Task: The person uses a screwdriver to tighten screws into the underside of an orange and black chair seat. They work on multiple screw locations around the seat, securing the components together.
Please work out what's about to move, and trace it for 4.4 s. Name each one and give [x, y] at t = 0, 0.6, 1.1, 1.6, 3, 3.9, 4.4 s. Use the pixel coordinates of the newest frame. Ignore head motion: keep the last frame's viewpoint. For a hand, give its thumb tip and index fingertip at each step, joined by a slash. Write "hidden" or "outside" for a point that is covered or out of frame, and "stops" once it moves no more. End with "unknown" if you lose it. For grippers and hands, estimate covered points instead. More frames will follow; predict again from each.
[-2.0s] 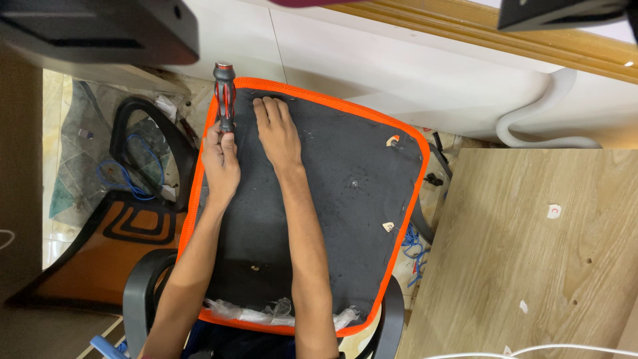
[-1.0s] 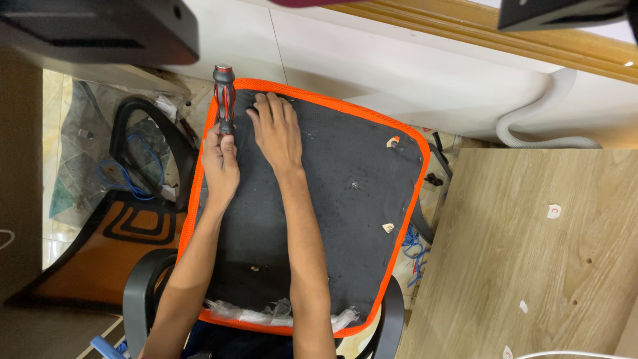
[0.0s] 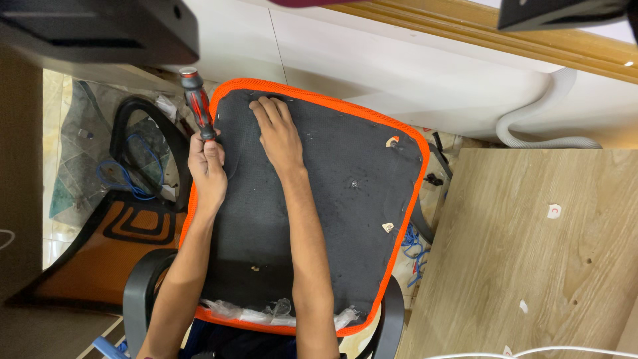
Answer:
red and black screwdriver: [198, 105] [199, 106] [214, 107] [221, 109] [219, 110] [226, 122] [264, 150]
left hand: [211, 140]/[219, 136] [210, 141]/[220, 137] [219, 141]/[225, 135] [222, 140]/[227, 134] [221, 143]/[226, 137] [233, 153]/[240, 145] [258, 174]/[259, 159]
right hand: [267, 120]/[254, 103] [250, 112]/[257, 100] [263, 121]/[251, 103] [261, 122]/[253, 101] [258, 113]/[254, 102] [279, 156]/[278, 147] [273, 176]/[273, 168]

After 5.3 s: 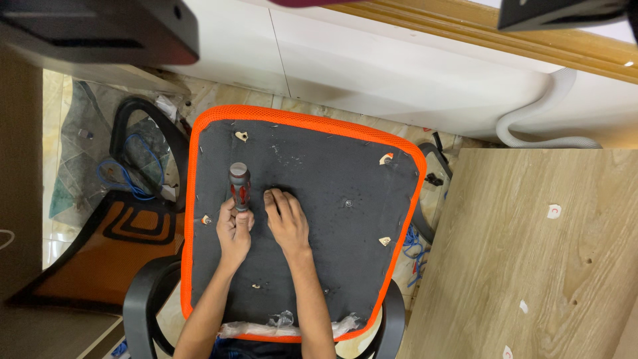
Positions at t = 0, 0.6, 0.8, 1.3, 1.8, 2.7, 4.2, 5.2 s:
red and black screwdriver: [240, 189] [252, 196] stops
left hand: [244, 212]/[245, 195] [253, 217]/[251, 201] [254, 216]/[251, 200] [252, 213]/[258, 202] [251, 214]/[258, 211] stops

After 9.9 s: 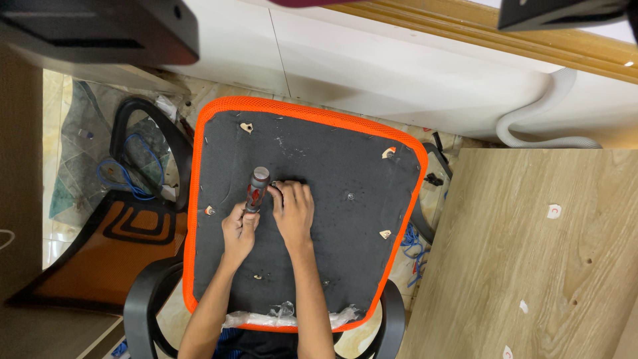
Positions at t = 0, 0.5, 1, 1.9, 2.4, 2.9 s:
red and black screwdriver: [256, 192] [255, 192] [256, 193] [257, 193] [259, 198] [313, 206]
left hand: [253, 211]/[259, 205] [252, 212]/[258, 204] [252, 213]/[258, 205] [254, 213]/[259, 205] [259, 214]/[260, 203] [276, 207]/[281, 200]
right hand: [270, 186]/[276, 181] [270, 189]/[275, 182] [269, 186]/[278, 183] [271, 186]/[279, 184] [264, 214]/[266, 197] [289, 203]/[287, 200]

